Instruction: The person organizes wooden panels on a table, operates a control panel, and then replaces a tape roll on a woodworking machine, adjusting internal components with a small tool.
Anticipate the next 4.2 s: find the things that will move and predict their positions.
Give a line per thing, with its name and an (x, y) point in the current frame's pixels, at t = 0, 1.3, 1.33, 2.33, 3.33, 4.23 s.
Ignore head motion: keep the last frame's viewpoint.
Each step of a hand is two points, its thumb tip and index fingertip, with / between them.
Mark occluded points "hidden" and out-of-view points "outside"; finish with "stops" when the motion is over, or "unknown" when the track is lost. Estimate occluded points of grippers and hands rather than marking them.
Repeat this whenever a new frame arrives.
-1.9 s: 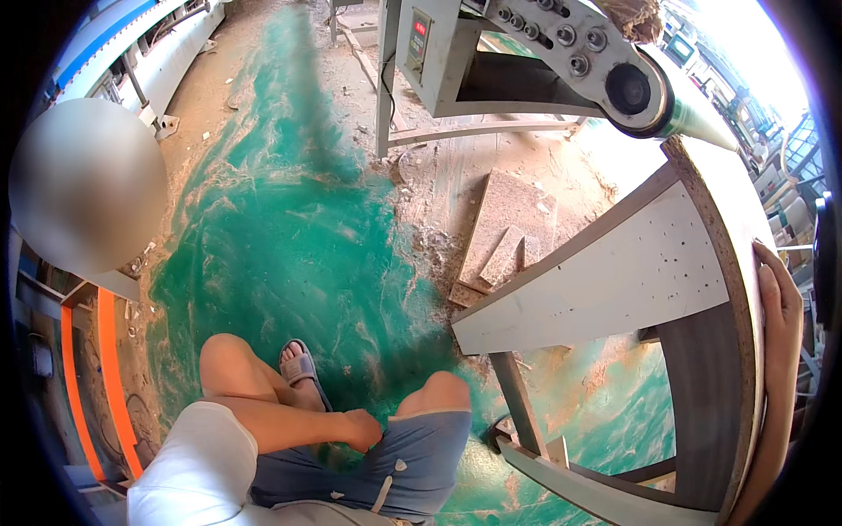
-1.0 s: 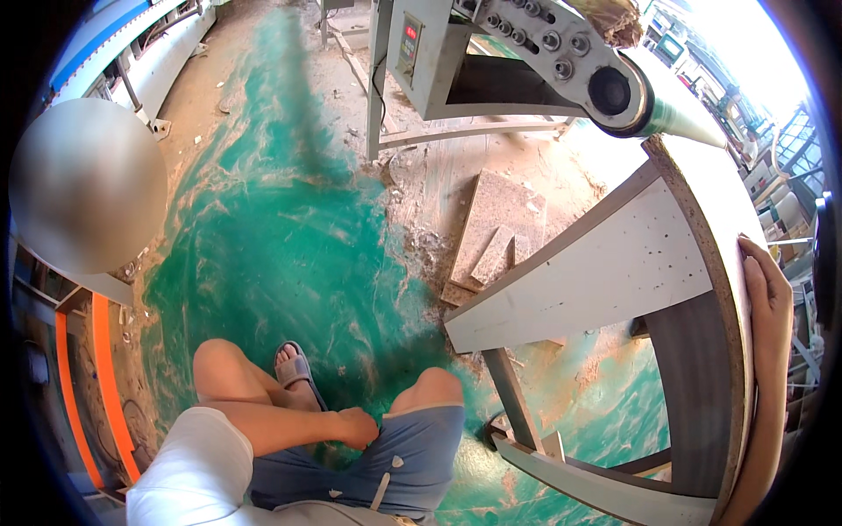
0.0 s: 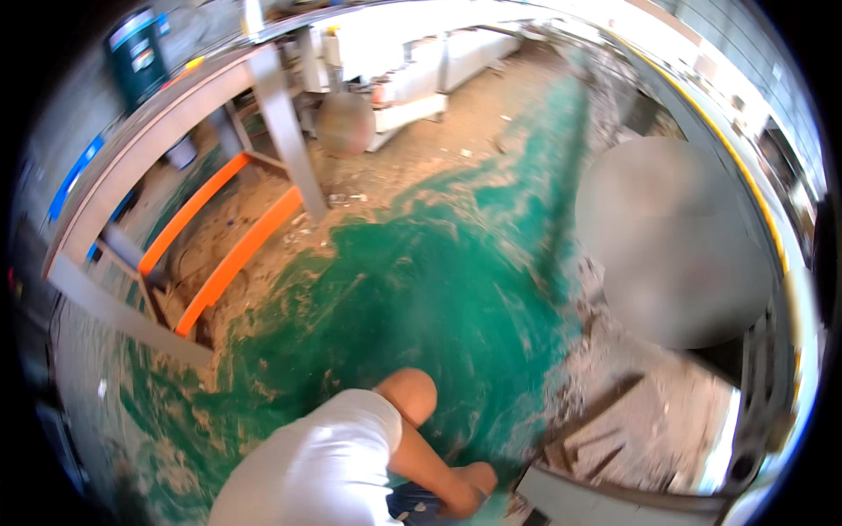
left hand: (434, 501)/(438, 494) (282, 227)/(285, 233) (288, 219)/(291, 225) (775, 434)/(766, 427) unknown
right hand: (724, 480)/(737, 460) outside outside unknown

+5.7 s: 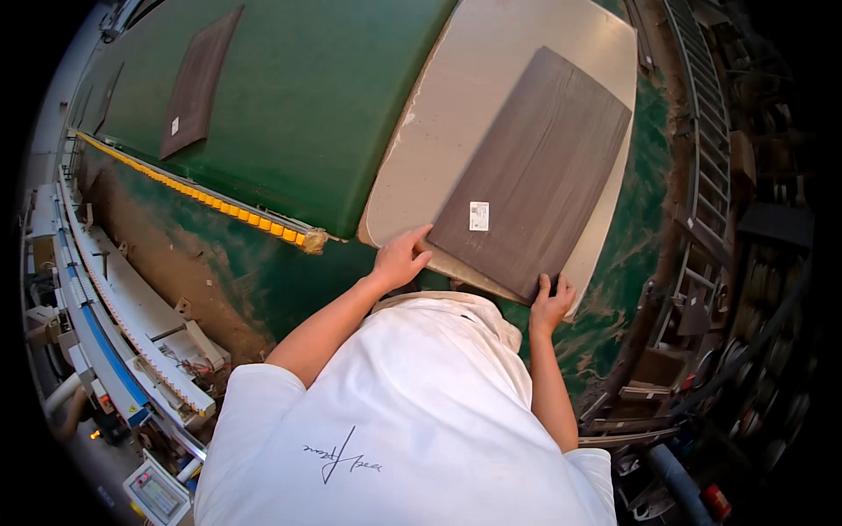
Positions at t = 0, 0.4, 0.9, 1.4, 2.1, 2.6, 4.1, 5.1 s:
long dark brown wooden panel: (535, 178) (536, 183) (552, 169) (567, 162) (567, 162) hidden hidden hidden
long dark brown wooden panel: (200, 82) (200, 82) (200, 82) (200, 82) (427, 120) (545, 159) (553, 161) (568, 161)
left hand: (426, 255)/(427, 227) (430, 253)/(429, 232) (409, 244)/(406, 244) (267, 181)/(260, 175) (376, 181)/(383, 194) (468, 186)/(464, 191) (505, 250)/(485, 209) (258, 175)/(253, 171)
right hand: (544, 276)/(561, 273) (547, 277)/(562, 276) (565, 252)/(579, 245) (404, 184)/(413, 178) (516, 243)/(509, 249) (565, 290)/(558, 289) (575, 255)/(591, 247) (498, 200)/(501, 193)

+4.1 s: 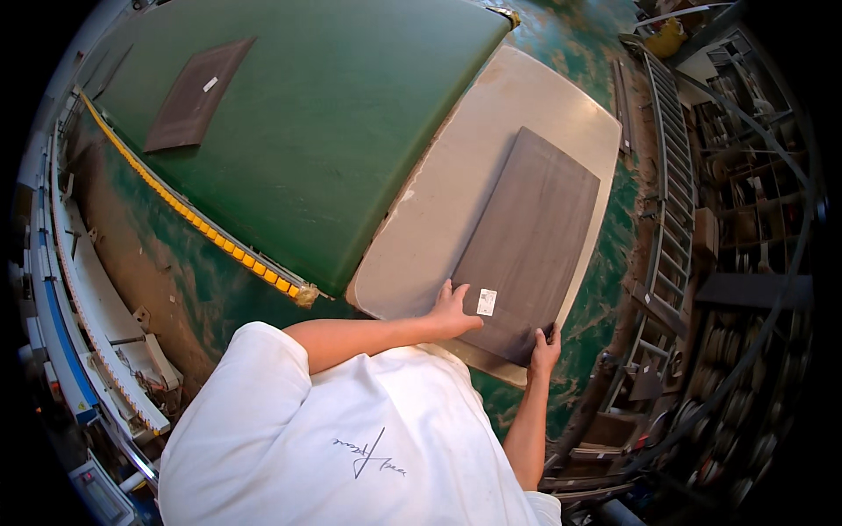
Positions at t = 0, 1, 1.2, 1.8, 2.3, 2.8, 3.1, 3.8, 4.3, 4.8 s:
wide dark brown wooden panel: (197, 95) (197, 95) (197, 95) (311, 158) (411, 198) (516, 253) (516, 253) (513, 249) (515, 245) (516, 241)
left hand: (479, 325)/(463, 285) (258, 219)/(252, 214) (248, 218)/(249, 220) (251, 220)/(247, 211) (322, 231)/(322, 229) (408, 256)/(402, 247) (409, 266)/(408, 258) (421, 291)/(418, 290) (394, 304)/(395, 292) (274, 229)/(253, 208)
right hand: (538, 329)/(553, 322) (476, 279)/(479, 272) (413, 267)/(417, 261) (405, 250)/(405, 254) (494, 306)/(481, 311) (535, 365)/(531, 361) (548, 363)/(550, 359) (553, 354)/(547, 354) (556, 356)/(554, 358) (525, 310)/(528, 308)

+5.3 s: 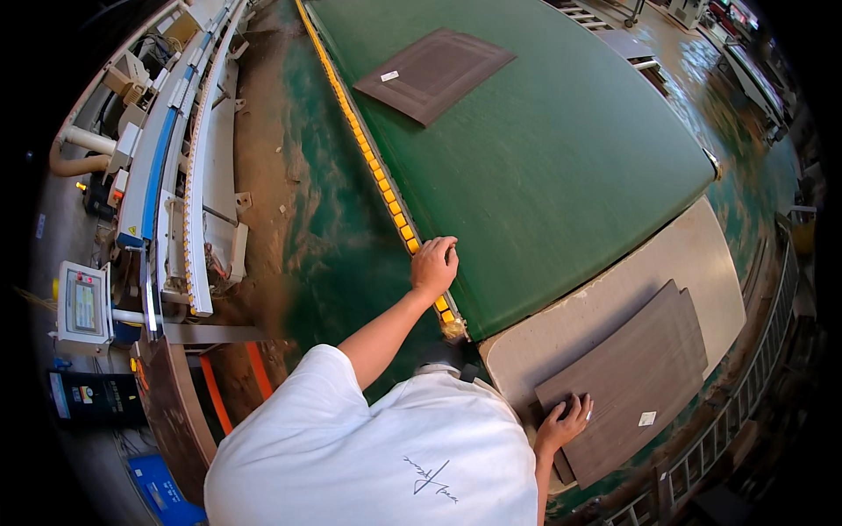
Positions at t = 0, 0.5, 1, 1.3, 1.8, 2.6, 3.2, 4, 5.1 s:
wide dark brown wooden panel: (434, 74) (434, 74) (434, 74) (434, 74) (569, 249) (648, 408) (644, 402) (630, 382) (635, 385)
left hand: (452, 249)/(453, 241) (456, 253)/(458, 249) (457, 256)/(459, 252) (457, 255)/(459, 249) (469, 238)/(459, 230) (570, 353)/(571, 336) (577, 366)/(584, 339) (551, 355)/(554, 338) (460, 252)/(459, 243)
right hand: (566, 404)/(575, 397) (577, 402)/(582, 398) (559, 364)/(567, 354) (531, 322)/(536, 315) (568, 354)/(559, 354) (570, 480)/(579, 484) (590, 466)/(599, 471) (598, 467)/(604, 473) (537, 347)/(548, 337)

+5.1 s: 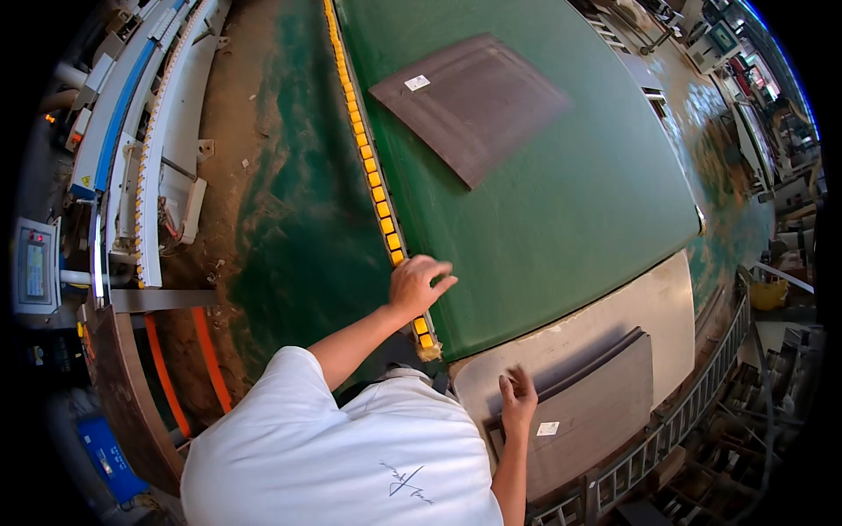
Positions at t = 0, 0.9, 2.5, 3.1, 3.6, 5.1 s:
wide dark brown wooden panel: (471, 107) (471, 107) (583, 480) (482, 499) hidden hidden
left hand: (447, 273)/(447, 263) (445, 273)/(446, 265) (535, 396)/(528, 381) (246, 440)/(234, 437) (257, 453)/(265, 455) (180, 409)/(187, 412)
right hand: (506, 376)/(516, 366) (515, 340)/(515, 337) (542, 476)/(542, 471) (323, 433)/(327, 428) (184, 371)/(188, 364) (43, 276)/(43, 273)

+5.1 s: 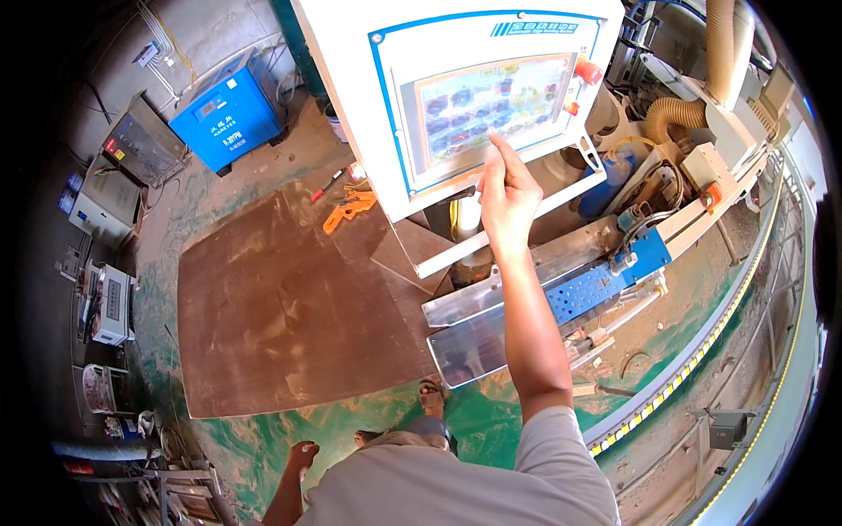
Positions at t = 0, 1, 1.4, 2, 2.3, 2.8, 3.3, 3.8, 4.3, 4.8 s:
left hand: (318, 447)/(315, 444) (326, 457)/(327, 458) (329, 456)/(327, 455) (376, 232)/(339, 202) (396, 204)/(347, 168) (402, 226)/(371, 202) (292, 445)/(296, 453) (267, 486)/(275, 491) (212, 458)/(218, 462) (164, 348)/(168, 355)
right hand: (487, 154)/(489, 139) (470, 143)/(468, 125) (451, 148)/(448, 126) (444, 363)/(436, 351) (499, 428)/(497, 419) (427, 442)/(431, 432) (393, 463)/(399, 460) (283, 405)/(294, 406) (279, 398)/(277, 395) (212, 309)/(217, 307)

